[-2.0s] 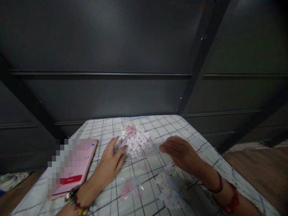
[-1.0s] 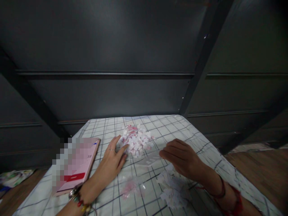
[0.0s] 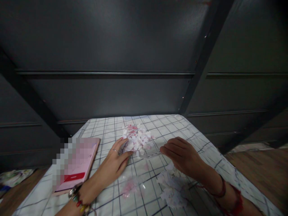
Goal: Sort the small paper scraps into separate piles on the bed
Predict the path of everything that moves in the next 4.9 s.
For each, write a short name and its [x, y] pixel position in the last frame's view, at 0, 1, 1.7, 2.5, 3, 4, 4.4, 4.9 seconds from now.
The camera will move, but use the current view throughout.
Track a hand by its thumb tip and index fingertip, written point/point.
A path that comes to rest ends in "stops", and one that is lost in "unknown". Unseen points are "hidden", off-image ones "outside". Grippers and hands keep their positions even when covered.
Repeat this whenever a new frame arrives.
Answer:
clear plastic ruler: [149, 155] [162, 147] [153, 150] [160, 146] [160, 149] [156, 156] [156, 153] [160, 150]
right hand: [166, 150]/[160, 153] [180, 141]/[174, 145] [173, 144]/[166, 148] [178, 140]/[175, 145] [179, 142]/[174, 147] [175, 148]/[169, 153] [175, 147]/[168, 151] [178, 143]/[172, 148]

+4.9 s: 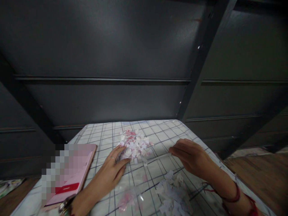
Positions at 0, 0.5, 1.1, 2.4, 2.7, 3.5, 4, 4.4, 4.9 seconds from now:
left hand: [122, 164]/[131, 161] [122, 165]/[131, 161] [122, 165]/[131, 161] [122, 165]/[131, 160] [123, 166]/[132, 161] [130, 170]/[139, 164] [129, 171]/[137, 166] stops

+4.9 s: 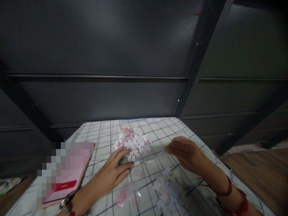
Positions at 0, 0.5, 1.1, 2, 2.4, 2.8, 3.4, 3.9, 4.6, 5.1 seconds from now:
clear plastic ruler: [153, 155] [154, 154] [152, 154] [157, 154] [154, 156] [158, 155] [167, 153] [151, 151] [149, 153] [148, 155]
left hand: [127, 170]/[135, 165] [127, 171]/[134, 167] [126, 169]/[133, 165] [126, 169]/[134, 162] [127, 170]/[135, 161] [127, 170]/[134, 161] [127, 170]/[135, 162] [119, 158]/[124, 153] [119, 160]/[125, 156] [121, 164]/[131, 160]
right hand: [170, 149]/[165, 153] [171, 148]/[165, 153] [171, 149]/[164, 153] [174, 146]/[170, 151] [171, 146]/[166, 152] [176, 143]/[171, 149] [181, 143]/[177, 148] [170, 148]/[162, 150] [166, 151]/[159, 154] [167, 151]/[159, 154]

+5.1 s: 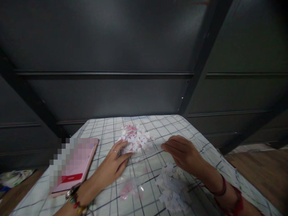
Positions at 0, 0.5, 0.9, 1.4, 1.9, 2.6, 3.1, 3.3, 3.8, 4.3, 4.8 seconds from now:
clear plastic ruler: [150, 151] [148, 155] [148, 153] [147, 153] [148, 154] [150, 152] [154, 151] [158, 152] [151, 154] [160, 151] [159, 152]
left hand: [124, 159]/[134, 155] [125, 162]/[137, 160] [126, 163]/[137, 161] [125, 163]/[136, 161] [125, 162]/[136, 159] stops
right hand: [170, 147]/[162, 151] [168, 149]/[160, 152] [167, 149]/[159, 152] [166, 149]/[159, 152] [165, 149]/[158, 152] [170, 148]/[162, 152] [175, 145]/[166, 149] [178, 146]/[171, 150] [170, 149]/[163, 152] [180, 144]/[172, 148] [181, 146]/[172, 150]

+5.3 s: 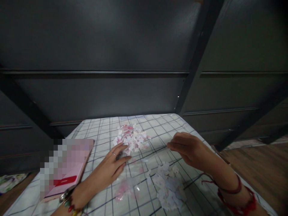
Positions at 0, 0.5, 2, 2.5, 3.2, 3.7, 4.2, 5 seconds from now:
clear plastic ruler: [156, 152] [154, 153] [161, 165] [160, 168] [143, 157] [135, 160] [138, 166] [137, 165]
left hand: [121, 163]/[132, 159] [122, 163]/[132, 159] [120, 162]/[130, 159] [119, 162]/[129, 158] [115, 158]/[123, 153] [112, 157]/[118, 149] [113, 158]/[118, 150] [113, 158]/[118, 147]
right hand: [177, 144]/[170, 151] [172, 143]/[166, 150] [173, 150]/[168, 158] [172, 151]/[167, 161] [159, 154]/[156, 158] [155, 156]/[150, 160] [157, 160]/[152, 164] [148, 164]/[146, 162]

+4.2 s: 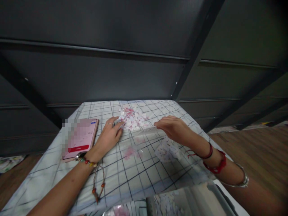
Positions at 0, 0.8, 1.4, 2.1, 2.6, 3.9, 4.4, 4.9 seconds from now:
clear plastic ruler: [145, 131] [143, 131] [152, 118] [155, 124] [157, 126] [155, 120] [154, 122] [156, 124]
left hand: [121, 129]/[124, 123] [121, 129]/[124, 122] [121, 128]/[118, 120] [122, 128]/[119, 120] [122, 128]/[120, 121] [121, 127]/[120, 120] [122, 128]/[122, 121] [123, 128]/[122, 122]
right hand: [160, 125]/[155, 129] [152, 130]/[150, 129] [161, 115]/[158, 116] [166, 121]/[163, 121] [169, 124]/[165, 124] [169, 117]/[163, 117] [170, 119]/[163, 119] [173, 120]/[167, 122]

